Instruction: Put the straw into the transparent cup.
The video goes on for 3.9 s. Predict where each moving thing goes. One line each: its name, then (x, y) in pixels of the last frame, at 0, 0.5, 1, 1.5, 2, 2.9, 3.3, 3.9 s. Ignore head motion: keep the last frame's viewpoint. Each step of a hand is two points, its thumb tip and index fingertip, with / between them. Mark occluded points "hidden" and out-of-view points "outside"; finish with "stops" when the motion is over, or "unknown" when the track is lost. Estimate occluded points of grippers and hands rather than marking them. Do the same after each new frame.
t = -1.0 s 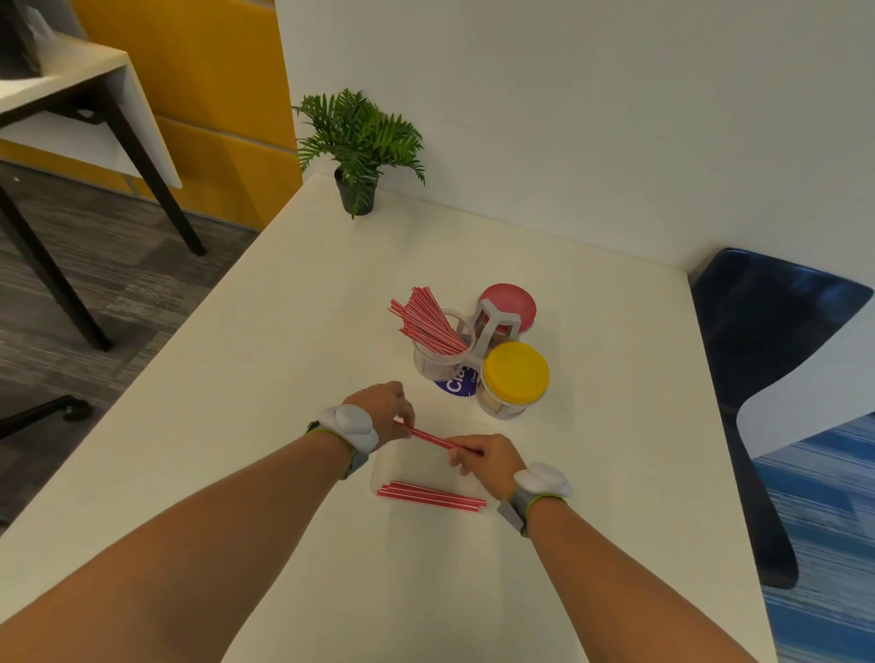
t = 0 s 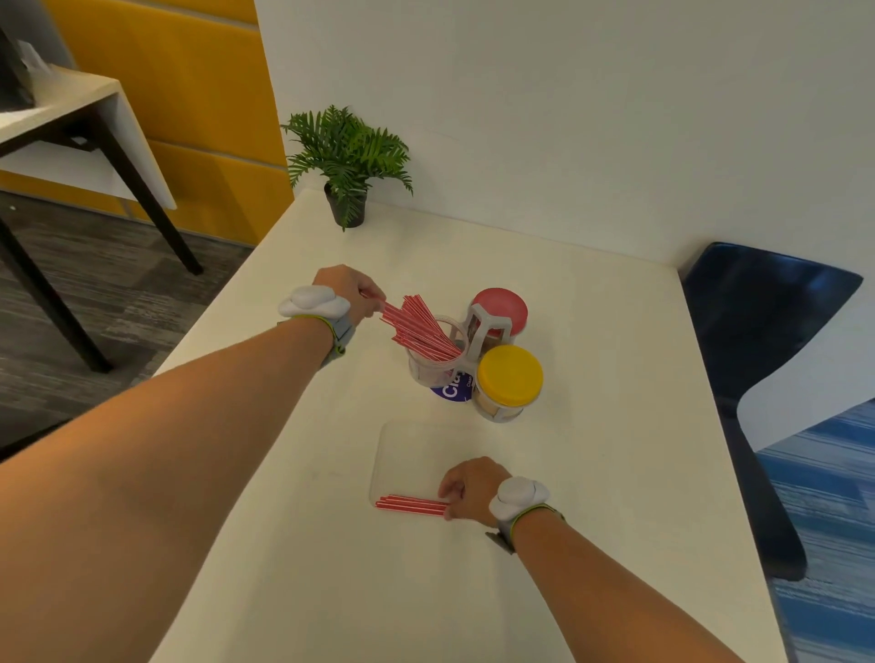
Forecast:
small bunch of red straws: (418, 504) (422, 487) (430, 468) (435, 403) (421, 284) hidden hidden hidden
single red straw: hidden hidden hidden (446, 475) (449, 479) (414, 376) (410, 312) hidden
left hand: (383, 306)/(383, 302) (412, 320)/(404, 306) (388, 437)/(383, 421) (403, 470)/(409, 436) (405, 461)/(407, 457) (377, 364)/(382, 359) (390, 278)/(392, 275) (447, 336)/(406, 300)
right hand: (444, 514)/(441, 496) (451, 493)/(443, 487) (458, 474)/(450, 465) (458, 425)/(453, 419) (435, 313)/(433, 304) (476, 325)/(473, 309) (481, 330)/(480, 311) (488, 317)/(480, 323)

